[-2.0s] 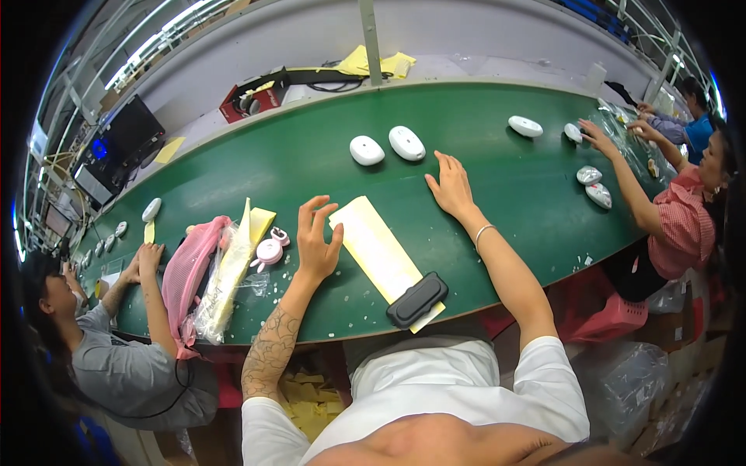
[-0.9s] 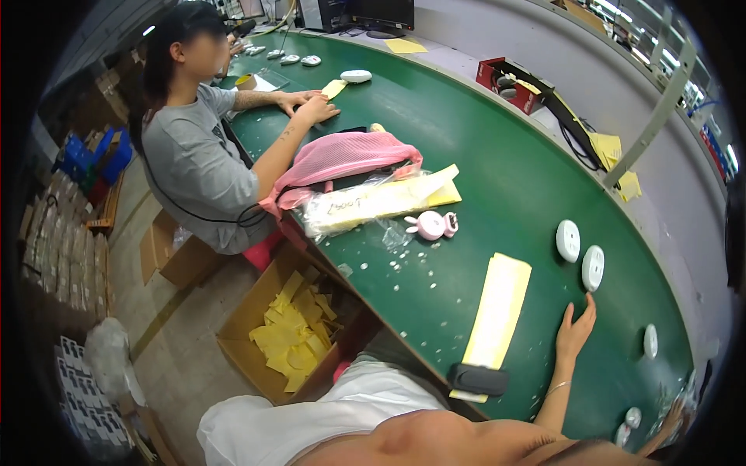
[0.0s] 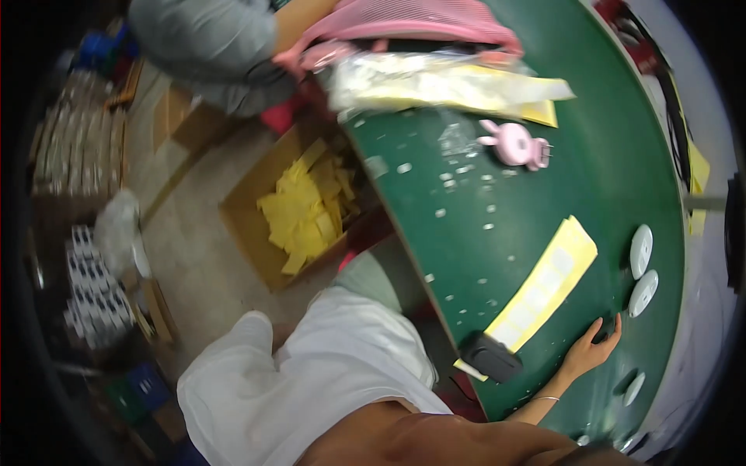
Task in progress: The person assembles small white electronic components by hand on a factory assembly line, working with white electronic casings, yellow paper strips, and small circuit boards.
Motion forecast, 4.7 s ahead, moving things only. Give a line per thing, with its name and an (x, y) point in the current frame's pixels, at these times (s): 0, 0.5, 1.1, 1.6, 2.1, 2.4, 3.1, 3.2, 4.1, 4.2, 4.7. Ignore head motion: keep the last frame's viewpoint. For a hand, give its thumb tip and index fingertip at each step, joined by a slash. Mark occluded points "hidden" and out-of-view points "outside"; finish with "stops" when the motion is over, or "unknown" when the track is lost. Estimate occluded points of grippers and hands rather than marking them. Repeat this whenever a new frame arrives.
clear plastic water bottle: hidden hidden hidden hidden hidden hidden (504, 371) (504, 371) (506, 378) (513, 368) (493, 389)
left hand: (316, 303)/(319, 296) (333, 262)/(340, 269) (362, 239)/(362, 238) (475, 203)/(467, 195) (412, 140)/(406, 128) (335, 250)/(340, 227) (401, 244)/(409, 232) (409, 262)/(419, 250) (423, 278)/(434, 269) (419, 275)/(429, 266) (421, 283)/(431, 276)
right hand: (603, 321)/(619, 314) (606, 319)/(623, 313) (600, 316)/(618, 312) (593, 303)/(609, 297) (594, 314)/(612, 308) (601, 330)/(620, 326) (483, 401)/(480, 401) (489, 400)/(491, 395) (491, 376)/(497, 390) (496, 372)/(500, 384) (481, 395)/(475, 392)

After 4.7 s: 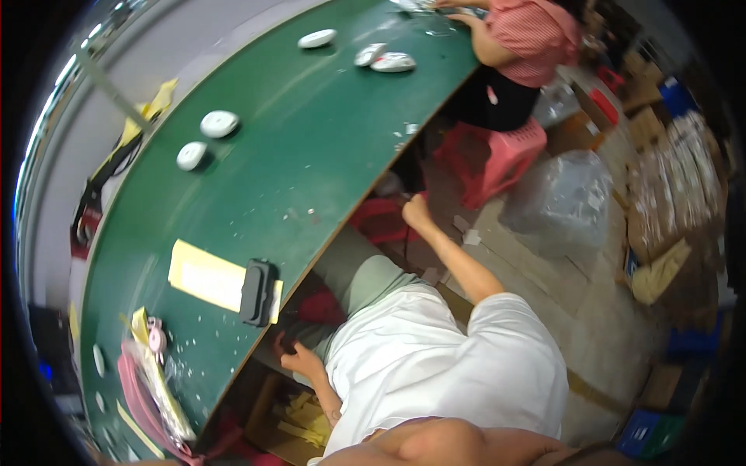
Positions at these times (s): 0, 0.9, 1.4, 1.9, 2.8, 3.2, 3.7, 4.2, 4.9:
clear plastic water bottle: (392, 189) (297, 333) (276, 347) (248, 388) outside outside stops
white bottle cap: hidden (291, 280) (250, 313) (160, 260) (185, 178) (188, 179) stops
left hand: (291, 341)/(283, 336) (317, 318)/(262, 328) (303, 360)/(250, 333) (273, 398)/(203, 370) unknown
right hand: (399, 200)/(403, 207) (288, 320)/(289, 287) (234, 358)/(227, 322) (172, 325)/(127, 290) (166, 190)/(168, 178) (167, 191)/(179, 179) (170, 185)/(181, 173) (169, 192)/(177, 179) (172, 192)/(181, 179)

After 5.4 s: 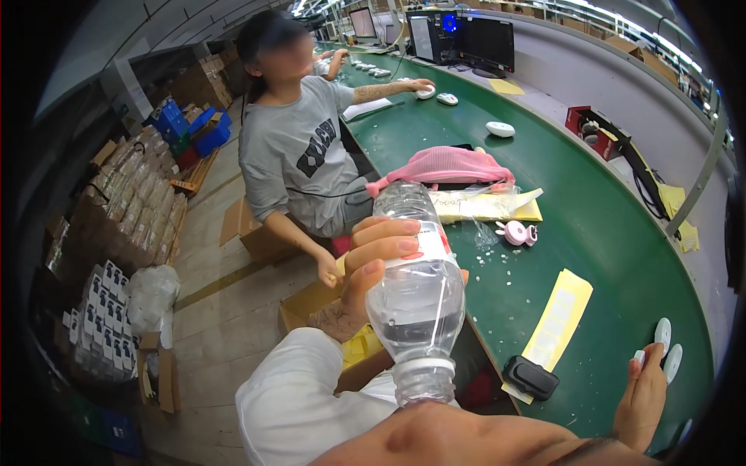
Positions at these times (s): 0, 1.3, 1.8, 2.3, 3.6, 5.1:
clear plastic water bottle: (414, 285) (484, 379) (480, 384) (483, 386) (489, 378) (477, 397)
white bottle cap: (639, 359) (530, 378) (521, 385) (524, 385) (525, 375) hidden
left hand: (457, 280)/(376, 268) (470, 408)/(507, 358) (463, 413)/(505, 370) (466, 413)/(505, 373) (478, 400)/(506, 353) (469, 421)/(512, 389)
right hand: (641, 351)/(643, 351) (519, 394)/(538, 365) (521, 409)/(544, 381) (500, 405)/(529, 378) (505, 373)/(543, 385) (484, 438)/(527, 429)

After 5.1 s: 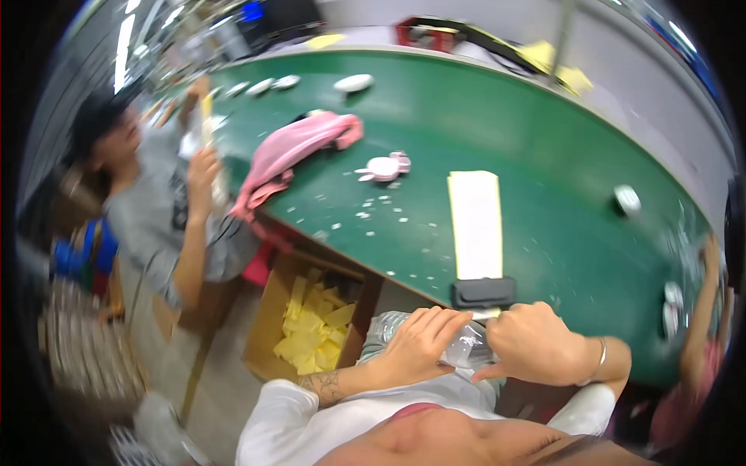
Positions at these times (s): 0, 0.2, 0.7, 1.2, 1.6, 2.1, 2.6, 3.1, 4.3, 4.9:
clear plastic water bottle: (443, 344) (464, 349) (568, 425) (554, 377) (540, 338) (539, 338) (562, 330) (565, 324) (566, 318) (553, 320)
white bottle cap: hidden hidden outside (542, 411) (547, 388) (550, 363) (552, 341) (551, 341) hidden hidden
left hand: (456, 365)/(472, 316) (466, 378)/(501, 330) (467, 394)/(483, 373) (412, 299)/(405, 298) (412, 296)/(406, 296) (415, 294)/(404, 295) (412, 290)/(402, 291) (411, 289)/(405, 286) stops
right hand: (476, 378)/(514, 345) (513, 388)/(539, 375) outside (542, 401)/(540, 416) (546, 331)/(535, 340) (546, 333)/(540, 344) (549, 333)/(545, 342) (543, 333)/(552, 345) (538, 334)/(562, 334) (531, 335)/(547, 332)

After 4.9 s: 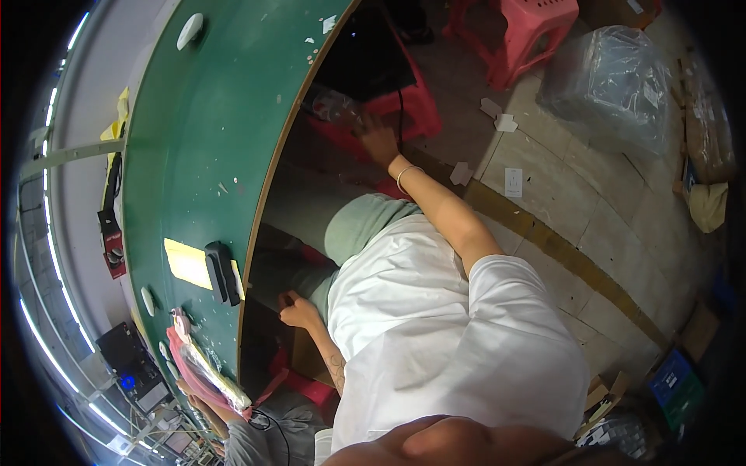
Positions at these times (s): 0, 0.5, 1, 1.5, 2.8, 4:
left hand: (288, 290)/(286, 291) (307, 286)/(305, 288) (204, 281)/(191, 282) (199, 233)/(175, 226) (186, 232)/(178, 231) (184, 233)/(174, 233)
right hand: (353, 134)/(348, 114) (378, 104)/(378, 91) (383, 104)/(378, 86) (325, 233)/(319, 217) (236, 261)/(216, 265) (238, 258)/(218, 263)

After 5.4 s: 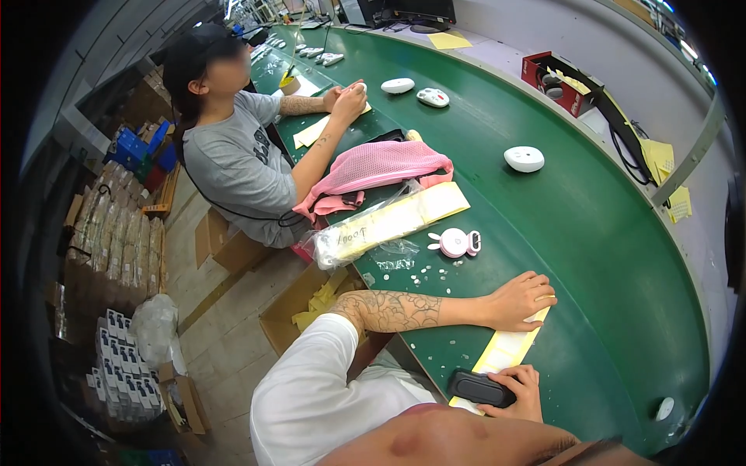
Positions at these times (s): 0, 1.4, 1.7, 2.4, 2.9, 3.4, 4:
left hand: (539, 323)/(553, 302) (519, 329)/(545, 297) (524, 327)/(548, 294) (527, 321)/(545, 289) (527, 320)/(546, 289) (528, 319)/(542, 292) (529, 322)/(541, 296)
right hand: (481, 408)/(492, 378) (511, 368)/(526, 350) (534, 317)/(542, 308) (534, 315)/(540, 311) (534, 314)/(539, 313) (534, 317)/(540, 316) (530, 324)/(537, 323)

